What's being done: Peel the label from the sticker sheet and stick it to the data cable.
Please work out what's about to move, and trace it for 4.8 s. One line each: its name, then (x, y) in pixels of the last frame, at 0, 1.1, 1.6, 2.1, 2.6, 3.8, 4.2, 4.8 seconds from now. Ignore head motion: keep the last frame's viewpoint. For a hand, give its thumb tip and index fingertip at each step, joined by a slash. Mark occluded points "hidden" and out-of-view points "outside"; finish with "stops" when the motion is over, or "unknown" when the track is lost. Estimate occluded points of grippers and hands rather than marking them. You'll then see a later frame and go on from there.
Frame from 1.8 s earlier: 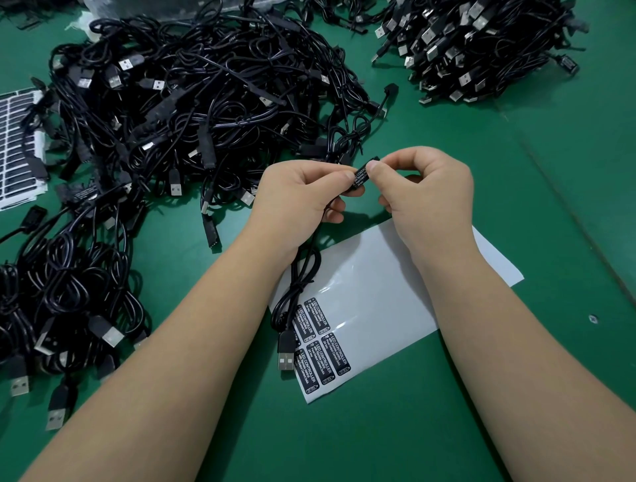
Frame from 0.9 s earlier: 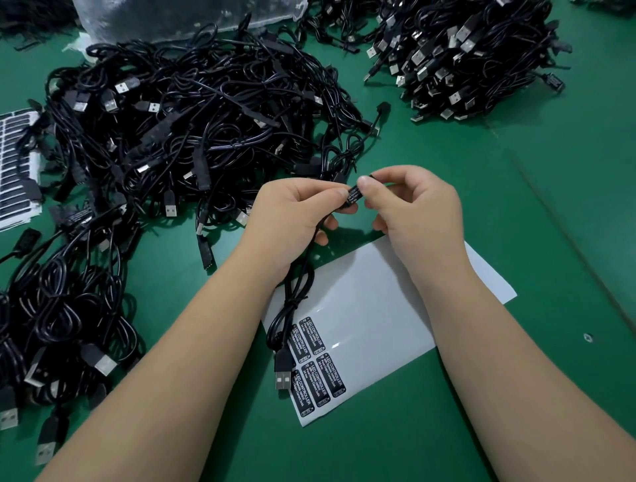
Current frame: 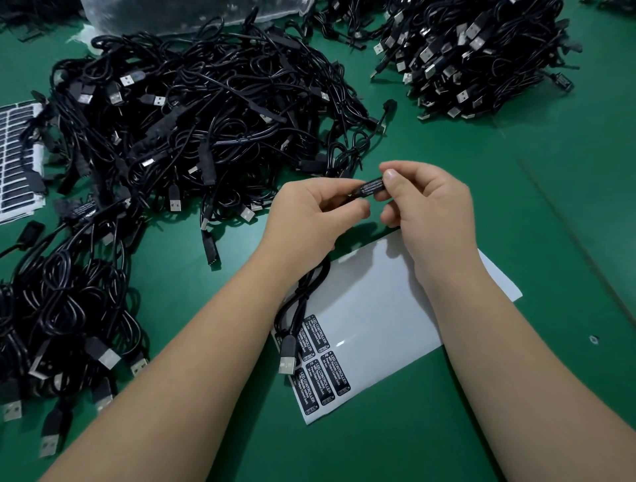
black USB data cable: (305, 286) (312, 277) (311, 277) (312, 277) (313, 277) (312, 277) (309, 282) (107, 301)
small black printed label: (372, 187) (364, 182) (367, 182) (371, 184) (380, 185) (368, 180) (359, 193) hidden
left hand: (367, 200)/(377, 182) (361, 187)/(369, 169) (362, 189)/(367, 167) (357, 191)/(367, 173) (355, 188)/(368, 173) (356, 186)/(365, 169) (346, 201)/(357, 184) (85, 224)/(59, 218)
right hand: (389, 173)/(379, 164) (375, 183)/(368, 172) (381, 184)/(369, 172) (379, 178)/(377, 170) (364, 180)/(372, 173) (381, 177)/(371, 165) (365, 179)/(365, 179) (389, 169)/(370, 177)

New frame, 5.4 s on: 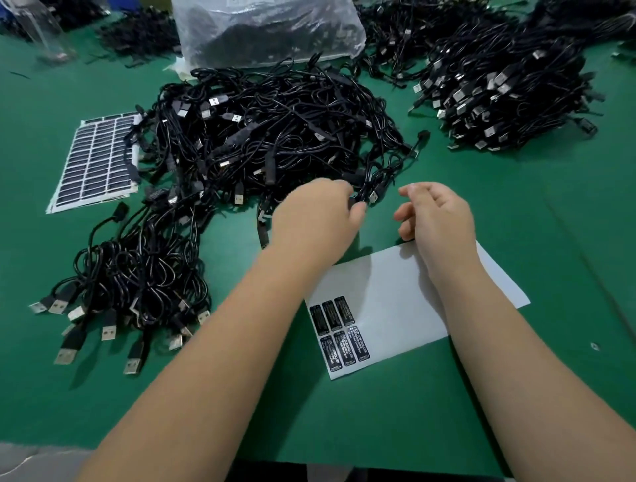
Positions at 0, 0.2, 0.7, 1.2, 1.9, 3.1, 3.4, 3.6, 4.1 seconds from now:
black USB data cable: hidden (360, 168) (350, 179) (338, 226) (324, 207) (312, 255) (312, 255) (310, 261) (295, 259)
white sticker sheet with black labels: (405, 300) (405, 300) (405, 300) (405, 300) (398, 301) (421, 250) (422, 251) (418, 257) (417, 256)
small black printed label: (344, 310) (344, 310) (344, 310) (344, 310) (344, 310) (363, 230) (363, 230) (382, 205) (402, 178)
left hand: (360, 192)/(346, 189) (368, 190)/(355, 185) (372, 179)/(368, 182) (334, 243)/(338, 232) (312, 191)/(306, 216) (350, 205)/(332, 202) (348, 205)/(330, 202) (347, 208)/(330, 207) (349, 183)/(340, 217)
right hand: (413, 188)/(398, 193) (410, 191)/(396, 194) (411, 175)/(390, 191) (430, 172)/(408, 179) (335, 290)/(332, 240) (364, 217)/(363, 214) (364, 222)/(362, 226) (388, 197)/(388, 202) (410, 182)/(411, 177)

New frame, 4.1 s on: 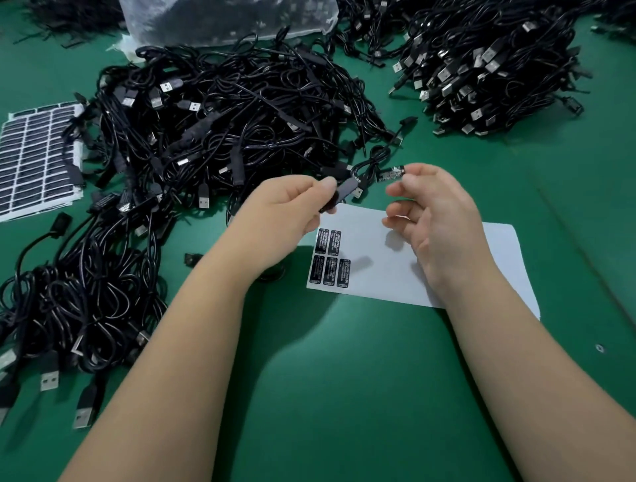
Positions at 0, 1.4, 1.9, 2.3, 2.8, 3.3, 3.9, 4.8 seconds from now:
black USB data cable: (273, 271) (245, 263) stops
small black printed label: (392, 174) (371, 196) (371, 196) (372, 195) (386, 184) (376, 191) (363, 195) (360, 201)
left hand: (330, 181)/(322, 221) (363, 204)/(362, 179) (362, 203)/(359, 180) (364, 203)/(362, 180) (367, 209)/(371, 197) (356, 192)/(365, 191) (322, 164)/(350, 205) (337, 178)/(366, 199)
right hand: (399, 176)/(400, 171) (376, 185)/(380, 192) (374, 186)/(378, 193) (377, 183)/(382, 191) (406, 177)/(402, 187) (397, 181)/(389, 188) (378, 188)/(369, 192) (372, 199)/(367, 198)

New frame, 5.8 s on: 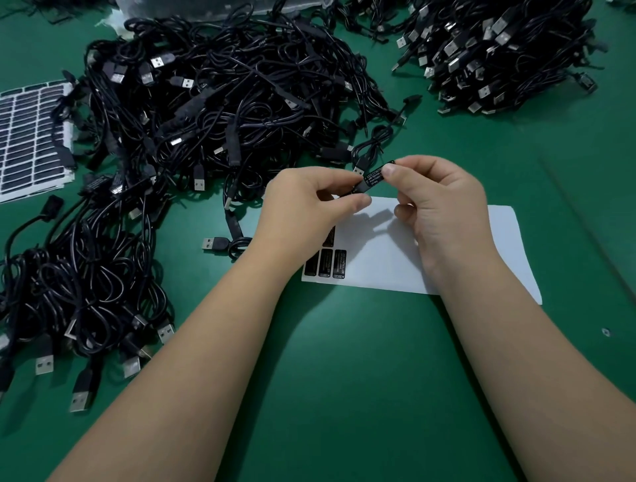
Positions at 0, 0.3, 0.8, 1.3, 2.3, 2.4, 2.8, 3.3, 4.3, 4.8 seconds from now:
small black printed label: (376, 176) (370, 181) (369, 182) (362, 181) (362, 187) (363, 186) (365, 185) (363, 180) (357, 179) (357, 180)
left hand: (366, 195)/(368, 174) (365, 193)/(361, 171) (359, 191)/(362, 168) (352, 190)/(353, 166) (358, 197)/(354, 177) (359, 199)/(356, 179) (359, 201)/(354, 180) (354, 194)/(350, 171) (355, 187)/(351, 166) (357, 188)/(353, 167)
right hand: (379, 167)/(392, 167) (375, 172)/(389, 170) (374, 173)/(387, 170) (368, 172)/(381, 170) (370, 179)/(379, 179) (370, 179)/(379, 179) (374, 176)/(386, 177) (370, 172)/(382, 172) (363, 171)/(377, 171) (364, 172)/(378, 170)

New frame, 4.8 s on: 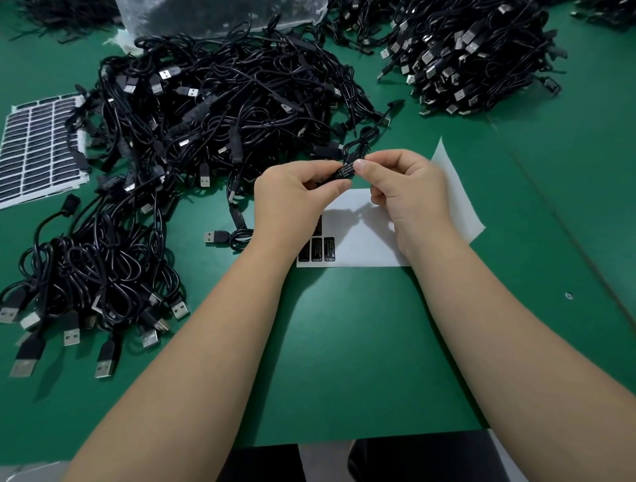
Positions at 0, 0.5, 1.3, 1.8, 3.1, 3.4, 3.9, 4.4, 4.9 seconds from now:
black USB data cable: (241, 240) (241, 239) (241, 239) (247, 240) (309, 229) (307, 231) (243, 242) (254, 241) (252, 240)
left hand: (347, 179)/(343, 161) (348, 178)/(345, 162) (341, 173)/(349, 168) (344, 171)/(354, 171) (338, 169)/(348, 171) (340, 163)/(348, 170) (343, 174)/(357, 183) (356, 180)/(371, 173) (353, 173)/(372, 178)
right hand: (353, 164)/(364, 161) (349, 169)/(365, 163) (351, 169)/(364, 164) (357, 158)/(366, 161) (371, 153)/(372, 151) (362, 157)/(355, 151) (357, 163)/(354, 155) (362, 163)/(361, 160) (361, 162)/(361, 159)

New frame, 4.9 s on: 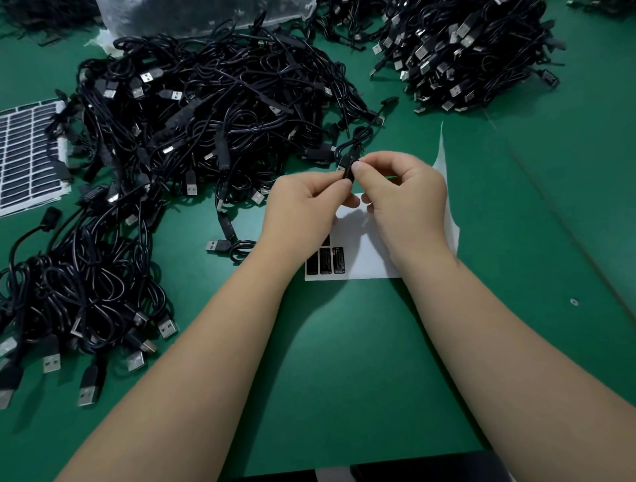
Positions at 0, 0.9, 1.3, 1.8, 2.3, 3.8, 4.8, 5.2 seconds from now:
left hand: (346, 178)/(366, 184) (345, 178)/(360, 192) (344, 180)/(357, 195) (338, 176)/(359, 182) (336, 171)/(358, 185) (348, 176)/(358, 197) (346, 178)/(346, 203) (352, 180)/(349, 205)
right hand: (354, 167)/(354, 164) (351, 164)/(358, 165) (351, 165)/(360, 166) (379, 149)/(366, 150) (355, 160)/(352, 153) (357, 167)/(360, 172) stops

